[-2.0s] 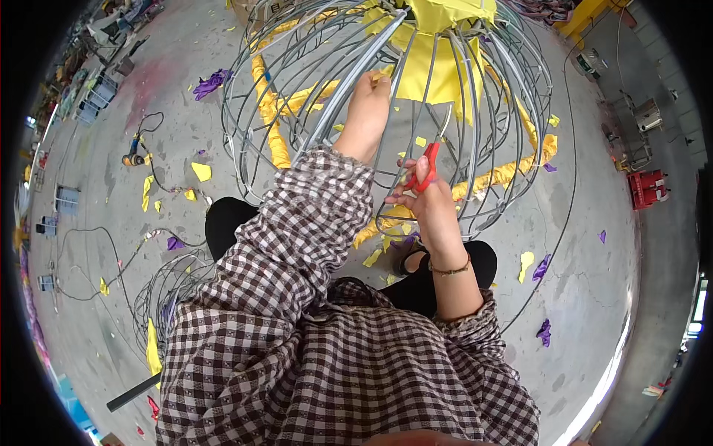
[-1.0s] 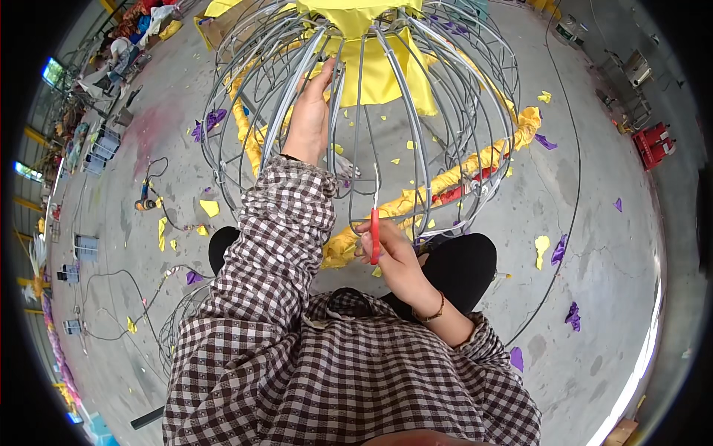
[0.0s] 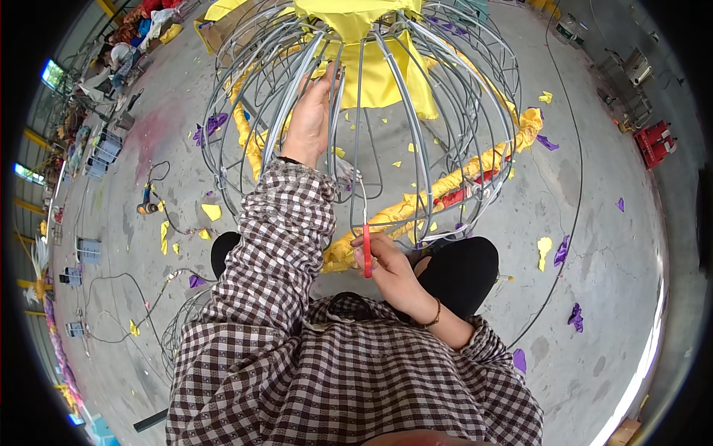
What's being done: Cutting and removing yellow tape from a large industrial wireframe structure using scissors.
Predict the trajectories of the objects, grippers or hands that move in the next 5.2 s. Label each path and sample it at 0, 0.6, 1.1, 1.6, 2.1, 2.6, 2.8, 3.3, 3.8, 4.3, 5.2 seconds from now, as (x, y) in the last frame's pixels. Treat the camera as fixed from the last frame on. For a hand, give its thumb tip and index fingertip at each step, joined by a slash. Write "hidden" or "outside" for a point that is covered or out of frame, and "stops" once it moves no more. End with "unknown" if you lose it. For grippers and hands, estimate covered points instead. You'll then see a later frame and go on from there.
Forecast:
red-handled scissors: (367, 230) (357, 238) (369, 240) (454, 178) (430, 210) (423, 265) (441, 276) (414, 281) (260, 269) (232, 222) (232, 168)
small yellow tape scrap: hidden (331, 70) (317, 89) (328, 185) (346, 199) hidden hidden hidden hidden hidden hidden
left hand: (327, 76)/(337, 65) (335, 72)/(343, 64) (325, 105)/(334, 88) (250, 177)/(336, 184) (307, 215)/(347, 175) (353, 288)/(364, 228) (313, 263)/(362, 231) (354, 292)/(346, 222) (253, 237)/(297, 207) (218, 196)/(265, 158) (214, 178)/(245, 132)
right hand: (358, 254)/(354, 255) (348, 262)/(346, 258) (361, 264)/(355, 263) (406, 203)/(412, 195) (365, 214)/(399, 193) (383, 277)/(389, 271) (431, 274)/(407, 276) (391, 287)/(392, 267) (389, 281)/(375, 253) (417, 111)/(430, 101) (450, 130)/(445, 121)

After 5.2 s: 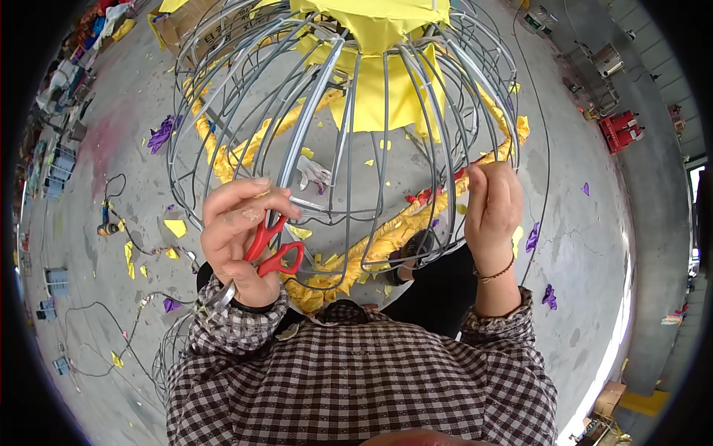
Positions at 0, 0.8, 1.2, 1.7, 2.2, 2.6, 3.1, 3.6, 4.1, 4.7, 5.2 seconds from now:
red-handled scissors: (251, 262) (258, 263) (263, 266) (267, 267) (267, 268) (271, 261) (266, 262) (268, 261) (267, 262) (272, 264) (278, 263)
left hand: (230, 283)/(252, 202) (238, 277)/(265, 204) (241, 279)/(264, 201) (246, 268)/(272, 194) (261, 267)/(283, 204) (260, 266)/(287, 207) (256, 269)/(283, 210) (260, 268)/(291, 210) (263, 274)/(295, 219) (256, 281)/(293, 222) (256, 273)/(291, 220)
right hand: (479, 172)/(477, 163) (466, 143)/(453, 111) (436, 129)/(449, 101) (415, 100)/(455, 73) (414, 77)/(431, 75) (428, 110)/(437, 96) (408, 103)/(445, 81) (397, 88)/(410, 88) (417, 82)/(418, 80) (417, 80)/(419, 82) (420, 69)/(427, 70)

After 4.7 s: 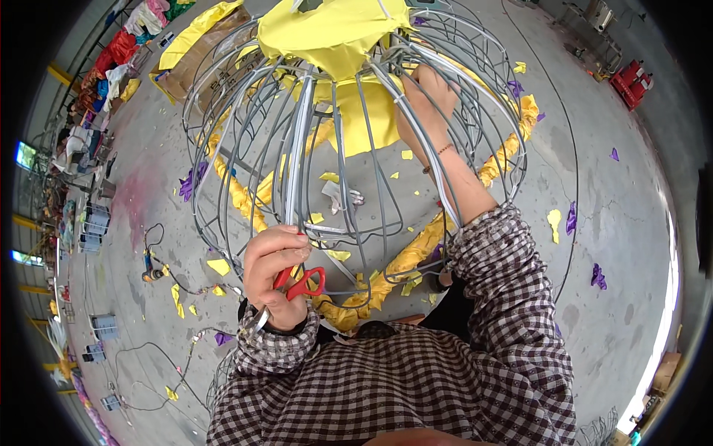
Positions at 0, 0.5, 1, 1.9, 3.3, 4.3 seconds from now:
left hand: (267, 305)/(300, 250) (267, 298)/(298, 249) (261, 306)/(297, 249) (260, 302)/(297, 254) (252, 295)/(292, 250) (261, 292)/(294, 245)
right hand: (402, 90)/(405, 91) (404, 78)/(411, 77) (402, 74)/(406, 75) (402, 65)/(411, 72) (402, 76)/(408, 68) (408, 90)/(425, 80)

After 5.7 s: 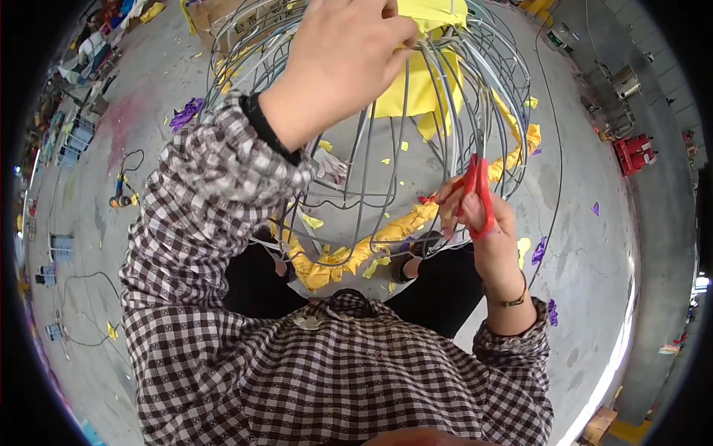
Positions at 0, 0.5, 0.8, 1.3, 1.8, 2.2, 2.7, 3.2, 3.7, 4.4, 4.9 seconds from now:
red-handled scissors: (480, 173) (417, 104) (415, 92) (411, 97) (406, 86) (403, 87) (400, 83) (404, 89) (422, 111) (399, 78) (395, 80)
left hand: (402, 56)/(407, 37) (390, 47)/(389, 40) (392, 43)/(388, 44) (393, 45)/(391, 44) (388, 45)/(385, 44) (387, 47)/(382, 47) (383, 47)/(384, 45) (389, 45)/(386, 44) (409, 7)/outside outside outside
right hand: (465, 197)/(453, 203) (420, 98)/(395, 161) (411, 86)/(393, 154) (403, 91)/(389, 158) (397, 83)/(383, 147) (393, 80)/(381, 146) (388, 82)/(377, 135) (397, 98)/(386, 146) (425, 104)/(408, 176) (396, 69)/(395, 141) (392, 72)/(391, 132)

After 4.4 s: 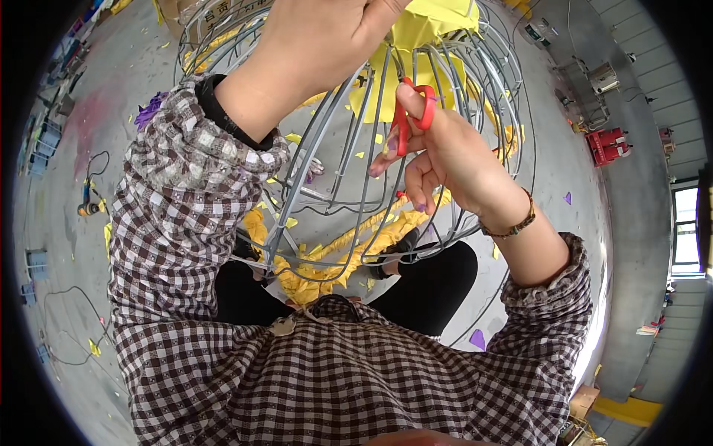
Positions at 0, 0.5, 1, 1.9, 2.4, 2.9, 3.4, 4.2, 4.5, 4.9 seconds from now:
red-handled scissors: (407, 91) (402, 94) (400, 99) (454, 168) (497, 219) (477, 222) (465, 233) (474, 220) (470, 113) (452, 90)
left hand: outside (423, 3)/outside (423, 11)/outside (413, 64)/(448, 25) (408, 58)/(408, 53) (402, 54)/(405, 50) (414, 28)/(426, 5) (458, 12)/outside (413, 33)/(440, 15) (412, 36)/(435, 19)
right hand: (406, 82)/(395, 160) (402, 86)/(392, 151) (402, 91)/(386, 165) (457, 184)/(421, 237) (508, 242)/(451, 277) (484, 239)/(437, 272) (474, 253)/(428, 284) (484, 236)/(441, 261) (478, 105)/(456, 174) (447, 80)/(443, 146)

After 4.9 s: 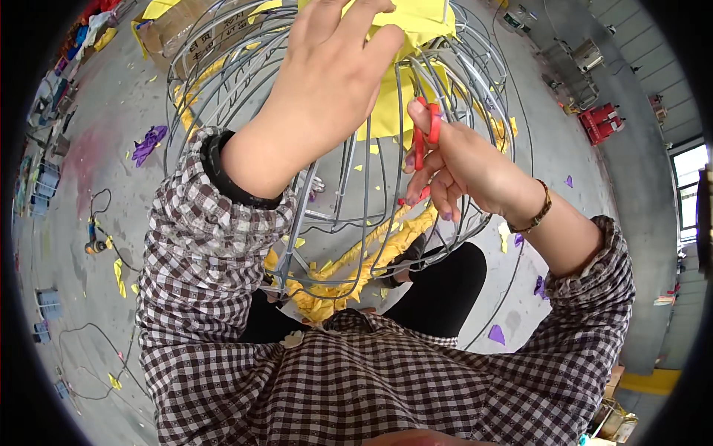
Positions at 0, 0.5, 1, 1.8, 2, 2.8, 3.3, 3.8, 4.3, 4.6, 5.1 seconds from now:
red-handled scissors: (422, 109) (419, 106) (420, 110) (421, 107) (425, 108) (418, 113) (422, 118) (512, 218) (511, 226) (509, 226) (502, 227)
left hand: (368, 61)/(389, 39) (365, 67)/(386, 43) (368, 68)/(387, 43) (372, 70)/(392, 46) (370, 69)/(397, 46) (360, 66)/(391, 51) (366, 67)/(390, 54) (405, 79)/(407, 71) (385, 70)/(379, 65) (376, 70)/(374, 64) (375, 64)/(372, 61)
right hand: (415, 101)/(421, 169) (413, 98)/(423, 165) (412, 106)/(424, 172) (413, 102)/(424, 165) (415, 103)/(425, 166) (411, 102)/(412, 180) (417, 115)/(406, 189) (536, 233)/(467, 275) (533, 237)/(472, 276) (527, 236)/(471, 275) (520, 237)/(468, 272)

